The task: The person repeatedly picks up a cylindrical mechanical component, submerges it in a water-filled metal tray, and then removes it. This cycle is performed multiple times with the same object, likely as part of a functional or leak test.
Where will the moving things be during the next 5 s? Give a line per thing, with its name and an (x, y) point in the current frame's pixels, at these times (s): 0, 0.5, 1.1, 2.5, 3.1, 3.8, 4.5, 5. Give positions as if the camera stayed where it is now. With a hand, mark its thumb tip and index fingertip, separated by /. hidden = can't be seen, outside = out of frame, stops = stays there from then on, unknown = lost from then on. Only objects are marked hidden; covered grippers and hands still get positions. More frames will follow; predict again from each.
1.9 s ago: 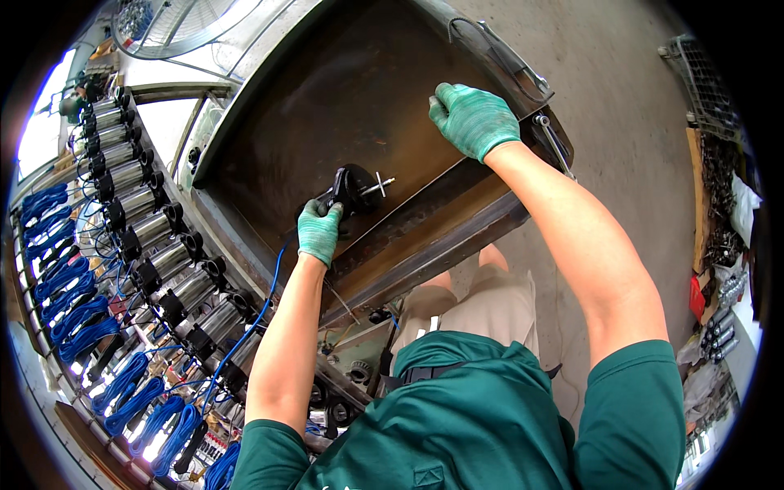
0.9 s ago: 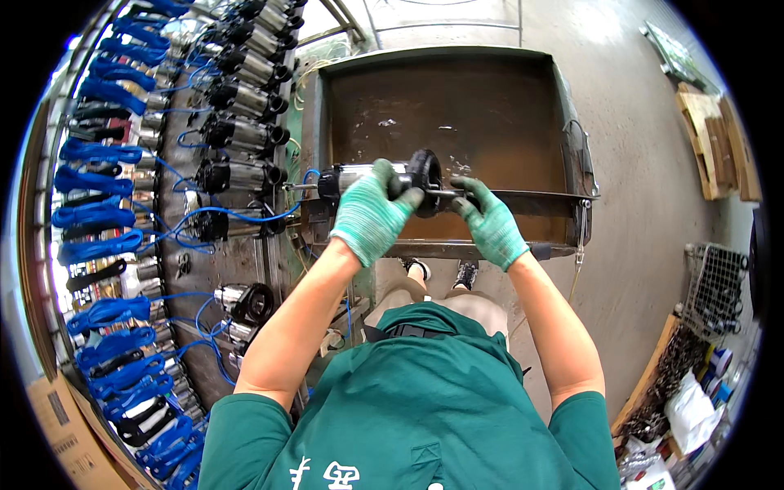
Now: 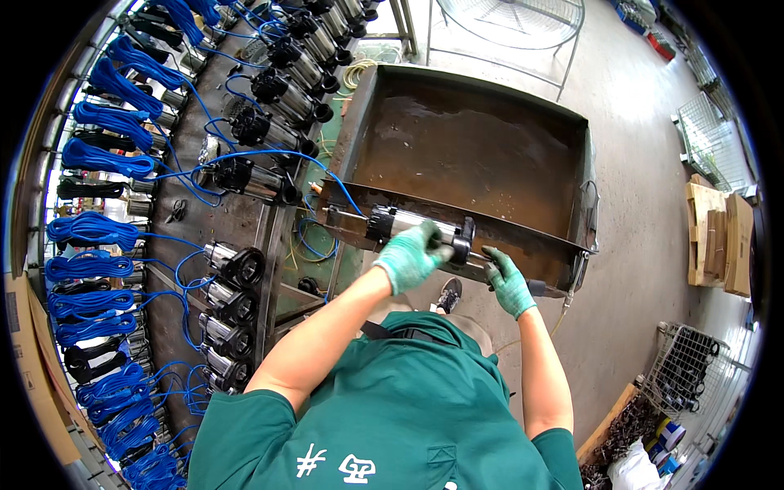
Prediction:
metal T-handle rod: (342, 214) (337, 211) (345, 212) (346, 207) (355, 214) stops
left hand: (443, 248)/(433, 237) (318, 175)/(333, 157) (315, 229)/(318, 221) (279, 255)/(273, 243) (349, 213)/(351, 202) (355, 210)/(356, 212) (350, 212)/(352, 206) (355, 205)/(357, 214)
right hand: (489, 266)/(485, 249) (438, 233)/(445, 219) (454, 231)/(461, 218) (462, 230)/(462, 219) (462, 235)/(460, 224) stops

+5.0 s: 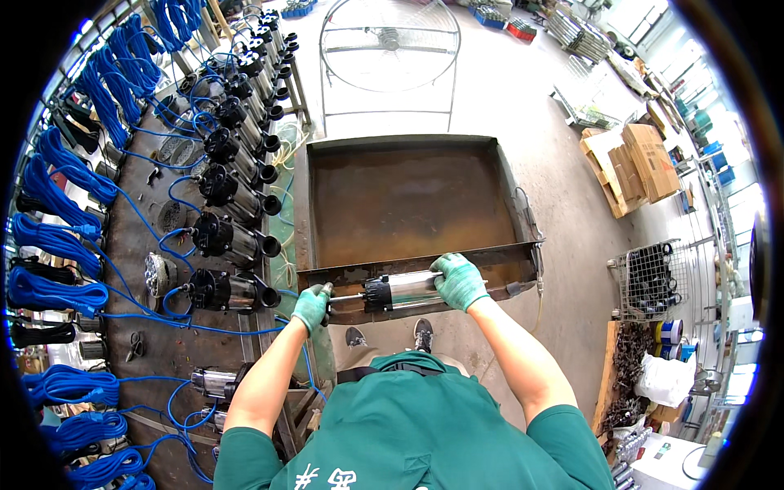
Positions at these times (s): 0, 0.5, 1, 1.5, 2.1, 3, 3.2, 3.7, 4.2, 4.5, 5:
metal T-handle rod: (343, 298) (343, 298) (341, 300) (340, 299) (315, 285) stops
left hand: (331, 287)/(334, 295) (331, 286)/(337, 299) (331, 289)/(335, 294) (324, 296)/(329, 300) (293, 280)/(299, 295) (381, 312)/(373, 282) stops
right hand: (439, 277)/(436, 270) (439, 278)/(435, 270) (439, 276)/(436, 269) (442, 274)/(437, 268) (440, 274)/(435, 268) (465, 287)/(472, 290) (470, 293)/(473, 288) (468, 277)/(470, 293) (476, 278)/(464, 273) (474, 295)/(468, 290) (470, 280)/(470, 289)

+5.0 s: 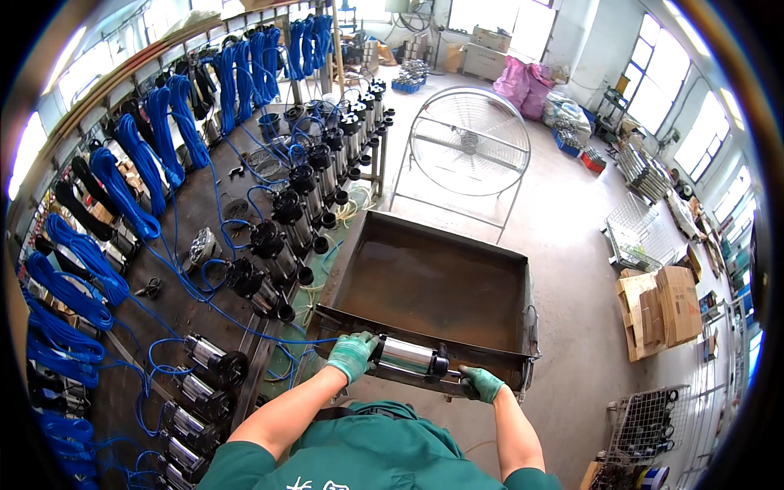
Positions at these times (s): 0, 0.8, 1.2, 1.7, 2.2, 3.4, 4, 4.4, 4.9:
steel pump with black ends and blue cable: (404, 355) (400, 358) (397, 355) (447, 359) (472, 358) (403, 356) (448, 361) (451, 361) (391, 354)
metal T-handle rod: (459, 374) (456, 374) (468, 368) (507, 388) (522, 373) stops
left hand: (372, 366)/(375, 338) (313, 337)/(300, 327) (322, 359)/(316, 355) (370, 346)/(361, 352) (417, 351)/(410, 350) (317, 328)/(319, 336) (388, 344)/(385, 343) (380, 363)/(375, 353) (295, 332)/(299, 338)
right hand: (459, 372)/(456, 381) (453, 373)/(450, 372) (474, 373)/(472, 368) (504, 401)/(508, 397) (512, 384)/(515, 379) (444, 359)/(455, 352) (468, 366)/(472, 361) (471, 370)/(475, 358) (445, 357)/(436, 345)

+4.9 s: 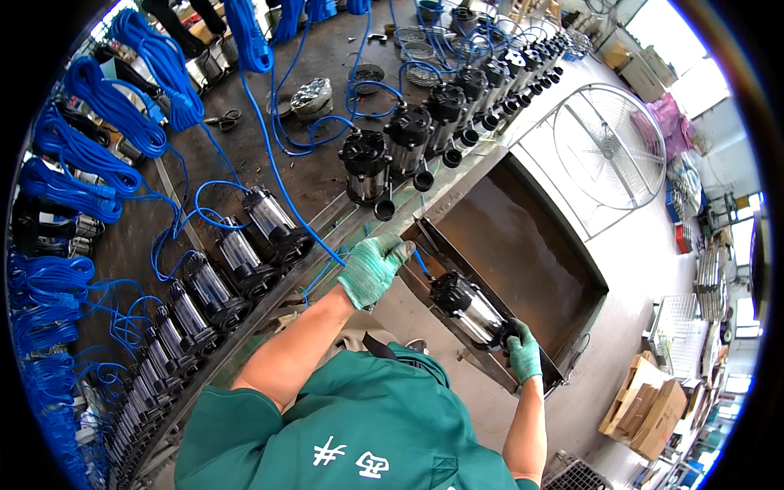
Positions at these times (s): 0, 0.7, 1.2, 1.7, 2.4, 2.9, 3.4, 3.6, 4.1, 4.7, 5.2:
steel pump with black ends and blue cable: (473, 311) (308, 188) stops
steel pump with black ends and blue cable: (366, 169) (366, 169) (366, 169) (375, 181) (468, 315) (469, 312) (462, 302) stops
metal T-handle rod: (555, 394) (555, 394) (555, 394) (555, 394) (555, 394) (555, 394) (555, 394) (537, 399) (525, 372) (508, 354) (503, 350)
left hand: (407, 248)/(403, 254) (264, 136)/(262, 147) (325, 156)/(325, 155) (395, 153)/(395, 176) (438, 255)/(437, 266) (427, 269)/(416, 273) (441, 297)/(436, 271) stops
right hand: (511, 340)/(509, 323) (339, 207)/(345, 208) (371, 230)/(376, 228) (471, 329)/(465, 326) (503, 344)/(506, 335) (505, 329)/(512, 322) (519, 386)/(527, 390) (521, 400)/(528, 405) (518, 378)/(518, 373) (503, 350)/(499, 346) (506, 343)/(498, 343)

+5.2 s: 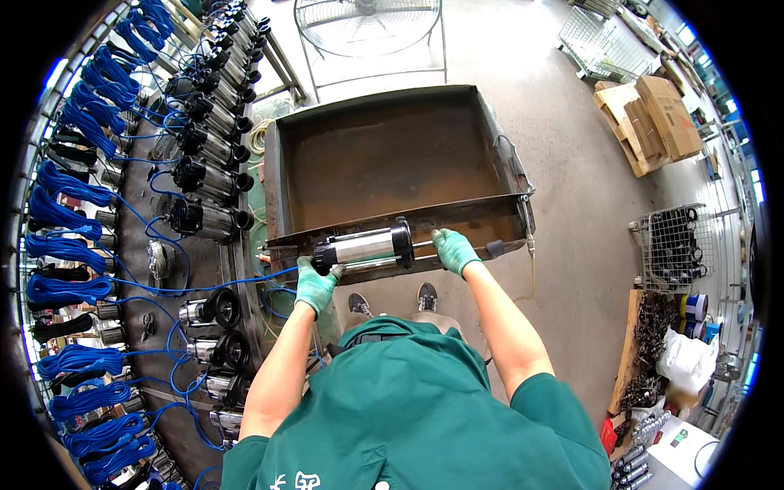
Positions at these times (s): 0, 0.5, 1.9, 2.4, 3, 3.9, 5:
metal air nozzle with thin hose: (530, 244) (530, 244) (530, 244) (530, 244) (530, 244) (530, 244) (465, 287)
right hand: (432, 232)/(433, 237) (433, 229)/(434, 250) (432, 228)/(435, 249) (437, 239)/(435, 237) (431, 246)/(431, 242) (490, 231)/(498, 224) (452, 232)/(446, 235)

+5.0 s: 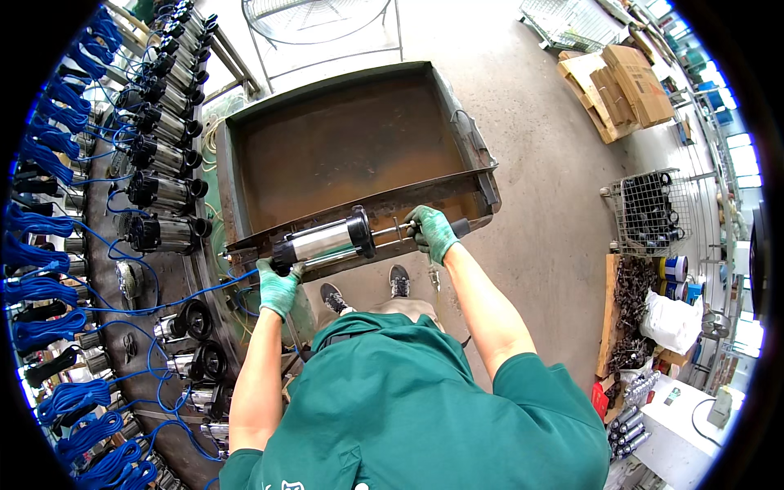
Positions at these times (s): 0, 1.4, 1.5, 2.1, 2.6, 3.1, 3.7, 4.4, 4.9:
metal T-handle rod: (242, 250) (242, 250) (242, 250) (242, 250) (242, 253) (238, 256) (260, 270) (261, 266) (269, 264)
metal air nozzle with thin hose: (432, 272) (491, 237) (501, 219) (489, 222) (475, 224) stops
left hand: (302, 265)/(280, 258) (303, 268)/(277, 261) (304, 267)/(278, 261) (312, 265)/(288, 260) (236, 251)/(236, 249) (236, 259)/(234, 261) (253, 270)/(253, 270) (262, 272)/(266, 263) (266, 276)/(268, 257)
right hand: (415, 215)/(409, 218) (476, 198)/(478, 193) (491, 190)/(496, 188) (428, 172)/(433, 163) (349, 207)/(352, 203) stops

